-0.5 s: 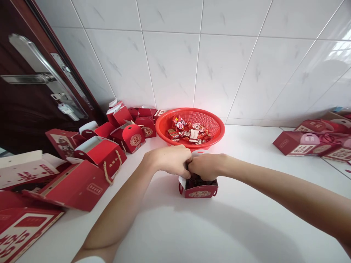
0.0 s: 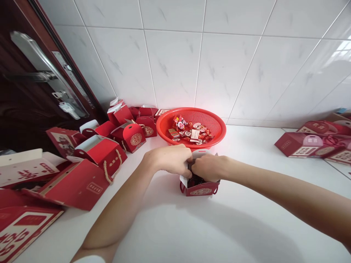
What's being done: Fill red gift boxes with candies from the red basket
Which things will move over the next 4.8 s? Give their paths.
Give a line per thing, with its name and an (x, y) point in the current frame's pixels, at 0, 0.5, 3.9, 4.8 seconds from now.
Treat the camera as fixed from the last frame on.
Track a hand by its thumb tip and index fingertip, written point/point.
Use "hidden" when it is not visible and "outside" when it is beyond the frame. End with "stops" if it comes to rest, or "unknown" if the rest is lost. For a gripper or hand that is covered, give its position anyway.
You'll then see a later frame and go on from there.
left hand: (188, 178)/(184, 174) (189, 178)/(183, 176) (197, 177)/(197, 169) (206, 190)/(205, 173)

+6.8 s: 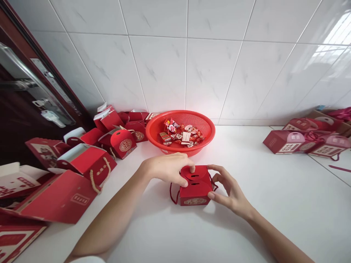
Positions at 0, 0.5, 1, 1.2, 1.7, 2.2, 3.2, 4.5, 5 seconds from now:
small red gift box with round gold emblem and red cord handles: (195, 186) (197, 184) (201, 186) (201, 185) (208, 177) (218, 158) (235, 175) (223, 169) (224, 170)
left hand: (186, 186)/(190, 178) (189, 185)/(197, 171) (190, 182)/(199, 171) (190, 172)/(198, 160) (201, 158)/(205, 153) (210, 153)/(211, 144) (232, 170)/(238, 146) (218, 161)/(219, 152) (216, 152)/(219, 141)
right hand: (208, 192)/(206, 169) (207, 186)/(202, 174) (211, 182)/(203, 179) (210, 183)/(202, 181) (213, 170)/(202, 164) (219, 138)/(213, 131) (227, 155)/(214, 144) (221, 148)/(215, 137) (220, 148)/(213, 141)

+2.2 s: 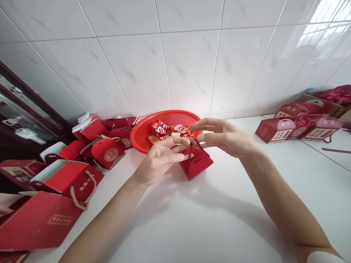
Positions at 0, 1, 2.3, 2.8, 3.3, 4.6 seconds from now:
small red gift box with round gold emblem and red cord handles: (196, 161) (216, 179) (209, 170) (208, 172) (207, 175) (230, 144)
left hand: (187, 156)/(190, 146) (207, 173)/(215, 145) (204, 161)/(205, 150) (199, 153)/(202, 140) (203, 155)/(205, 134) (217, 191)/(224, 177)
right hand: (197, 137)/(192, 130) (211, 153)/(196, 144) (205, 147)/(199, 136) (203, 147)/(196, 140) (201, 152)/(190, 144) (244, 115)/(243, 105)

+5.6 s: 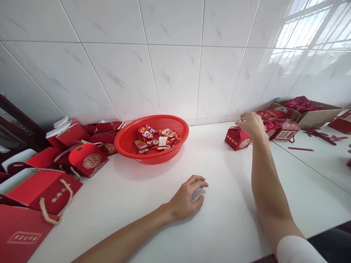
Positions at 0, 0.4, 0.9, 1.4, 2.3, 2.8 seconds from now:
left hand: (201, 199)/(209, 188) (201, 199)/(209, 189) (201, 198)/(209, 189) (203, 198)/(210, 191) (207, 203)/(212, 196) (207, 203)/(213, 198)
right hand: (236, 123)/(237, 118) (225, 150)/(223, 149) (220, 146)/(219, 146) (194, 164)/(193, 168) (191, 166)/(191, 169) (190, 169)/(190, 169)

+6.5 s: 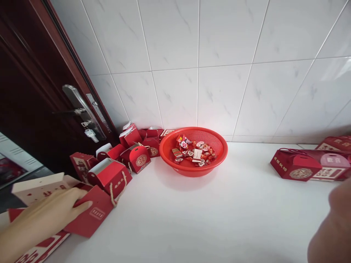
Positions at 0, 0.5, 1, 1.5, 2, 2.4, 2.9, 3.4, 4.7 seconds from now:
red gift box with arched flaps, Chinese characters and white interior: (89, 210) (177, 190) (188, 197) (188, 203) (188, 209) (193, 209) (194, 209) (194, 211) (188, 201)
left hand: (90, 195)/(85, 206) (175, 204)/(180, 206) unknown

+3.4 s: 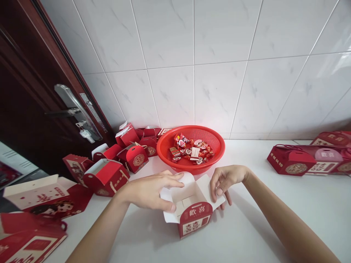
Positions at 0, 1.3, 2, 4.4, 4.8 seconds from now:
red gift box with arched flaps, Chinese characters and white interior: (191, 208) (185, 199) stops
left hand: (178, 210)/(184, 186) (181, 164)/(182, 158) (190, 157)/(194, 148) (194, 155)/(197, 150) (197, 142)/(195, 143)
right hand: (220, 196)/(213, 201) (213, 153)/(211, 154) (202, 157)/(212, 164) (205, 175)/(204, 171) (205, 176)/(205, 172)

